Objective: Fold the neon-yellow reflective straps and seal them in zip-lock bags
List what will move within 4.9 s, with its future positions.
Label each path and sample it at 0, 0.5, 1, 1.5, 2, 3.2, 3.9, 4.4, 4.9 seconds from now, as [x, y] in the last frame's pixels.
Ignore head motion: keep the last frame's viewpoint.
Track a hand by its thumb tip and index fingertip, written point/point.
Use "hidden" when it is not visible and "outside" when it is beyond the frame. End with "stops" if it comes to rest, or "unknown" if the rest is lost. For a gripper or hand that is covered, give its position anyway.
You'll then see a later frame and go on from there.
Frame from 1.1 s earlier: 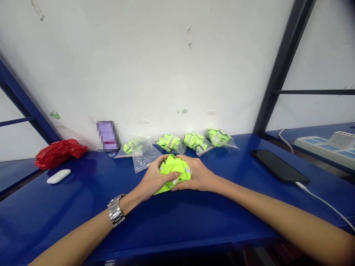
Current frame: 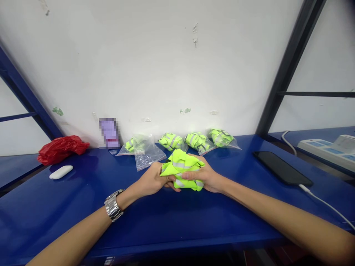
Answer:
neon-yellow reflective strap: [184, 170] [185, 169] [185, 168] [188, 166] [188, 167] [191, 165] [190, 163] [189, 166] [189, 161]
clear zip-lock bag: [148, 154] [148, 154] [153, 153] [155, 155] [151, 152] [166, 160] [168, 152] [166, 152] [161, 154]
left hand: [179, 180]/[174, 184] [178, 179]/[177, 185] [156, 169]/[154, 154] [146, 166]/[148, 163] [163, 163]/[164, 165] [173, 175]/[172, 149] [169, 164]/[170, 164] [171, 167]/[169, 168] [178, 167]/[175, 172]
right hand: [183, 178]/[178, 163] [184, 177]/[178, 163] [181, 173]/[180, 163] [184, 170]/[182, 161] [182, 167]/[180, 160] [187, 169]/[182, 158] [187, 169]/[184, 156] [187, 172]/[189, 161] [185, 168]/[192, 161]

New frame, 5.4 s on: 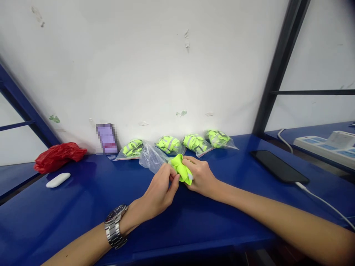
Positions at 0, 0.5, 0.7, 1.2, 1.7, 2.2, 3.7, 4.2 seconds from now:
neon-yellow reflective strap: [181, 169] [179, 172] [176, 175] [179, 177] [181, 172] [183, 175] [186, 183] [185, 182]
clear zip-lock bag: [153, 157] [156, 155] [155, 159] [154, 158] [149, 159] [143, 167] [148, 171] [147, 171]
left hand: [178, 177]/[176, 182] [167, 163]/[165, 169] [168, 167]/[165, 173] [172, 171]/[171, 176] [167, 178]/[173, 155] [167, 183]/[176, 159] [179, 187]/[187, 161] [181, 191]/[185, 162]
right hand: [185, 176]/[182, 171] [183, 176]/[177, 167] [184, 176]/[171, 167] [187, 179]/[173, 170] [174, 177]/[173, 167] [178, 178]/[174, 164] [174, 170]/[173, 174] [182, 187]/[175, 177]

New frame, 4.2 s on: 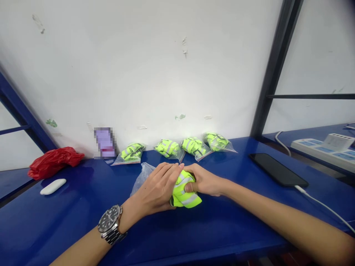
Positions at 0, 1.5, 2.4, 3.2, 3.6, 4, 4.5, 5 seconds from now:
neon-yellow reflective strap: [185, 188] [182, 187] [174, 185] [177, 188] [177, 184] [171, 180] [173, 189] [175, 187]
clear zip-lock bag: [146, 177] [150, 178] [165, 183] [167, 183] [169, 182] [167, 177] [171, 187] [177, 187]
left hand: [182, 197]/[185, 167] [174, 200]/[181, 164] [176, 208]/[175, 161] [170, 193]/[179, 170] [175, 191]/[180, 166] [173, 191]/[172, 162] [184, 204]/[188, 175] [186, 203]/[184, 168]
right hand: [182, 194]/[175, 183] [177, 194]/[170, 179] [174, 177]/[169, 178] [175, 181]/[170, 179] [173, 176]/[170, 175] [180, 176]/[178, 160] [174, 193]/[182, 179] [176, 190]/[176, 173]

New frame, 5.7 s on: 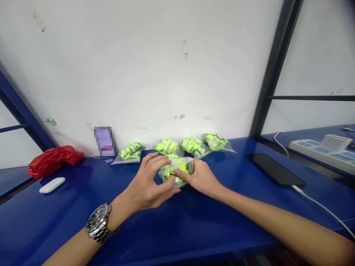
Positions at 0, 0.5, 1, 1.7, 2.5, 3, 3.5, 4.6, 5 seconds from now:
neon-yellow reflective strap: [175, 170] [173, 161] [169, 168] [164, 175] [171, 175] [170, 175] [171, 175] [171, 177] [171, 179]
clear zip-lock bag: [176, 170] [173, 161] [169, 166] [164, 172] [171, 171] [170, 172] [171, 172] [171, 175] [171, 177]
left hand: [173, 185]/[176, 180] [148, 158]/[157, 162] [154, 150]/[149, 154] [145, 151]/[141, 152] [152, 152]/[150, 147] [155, 152]/[157, 145] [155, 152]/[154, 154] [160, 155]/[160, 157] [160, 156]/[156, 159]
right hand: [176, 171]/[177, 166] [189, 157]/[187, 149] [185, 146]/[176, 142] [181, 150]/[184, 152] [188, 149]/[190, 153] [189, 152]/[188, 154] [184, 151]/[185, 154] [178, 155]/[180, 157] [181, 155]/[180, 158]

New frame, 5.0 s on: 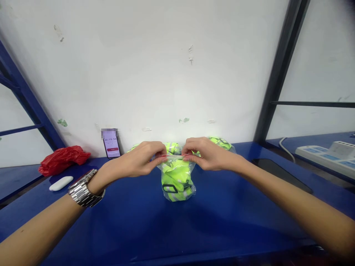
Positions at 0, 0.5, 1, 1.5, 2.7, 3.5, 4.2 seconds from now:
neon-yellow reflective strap: [177, 180] [176, 178] [175, 178] [175, 178] [155, 176] [154, 151] [152, 153]
clear zip-lock bag: [177, 178] [176, 176] [175, 176] [175, 176] [157, 182] [154, 153] [151, 155]
zip-lock bag with reflective strap: [172, 148] [172, 148] [172, 148] [172, 148] [169, 150] [179, 159] [173, 169]
left hand: [167, 158]/[163, 161] [167, 158]/[166, 162] [168, 160]/[168, 163] [173, 157]/[171, 161] [152, 191]/[159, 187] [156, 162]/[155, 151] [171, 174]/[166, 183]
right hand: [187, 158]/[186, 161] [187, 158]/[186, 162] [181, 159]/[181, 163] [181, 156]/[180, 160] [168, 158]/[166, 147] [186, 149]/[187, 150] [179, 164]/[184, 165]

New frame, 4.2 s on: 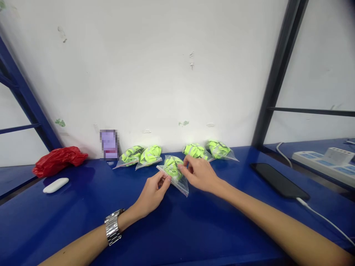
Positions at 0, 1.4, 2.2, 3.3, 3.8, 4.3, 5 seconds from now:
zip-lock bag with reflective strap: [175, 172] [176, 167] [176, 168] [178, 173] [182, 166] [179, 169] [172, 179]
left hand: [172, 177]/[167, 186] [174, 183]/[176, 190] [176, 184]/[176, 191] [169, 188]/[162, 197] [158, 167]/[162, 178] [163, 169]/[167, 165] [152, 166]/[148, 180]
right hand: [180, 167]/[185, 169] [179, 184]/[179, 185] [180, 186]/[180, 187] [189, 163]/[189, 165] [197, 155]/[191, 153] [189, 160]/[200, 159] [178, 175]/[190, 179]

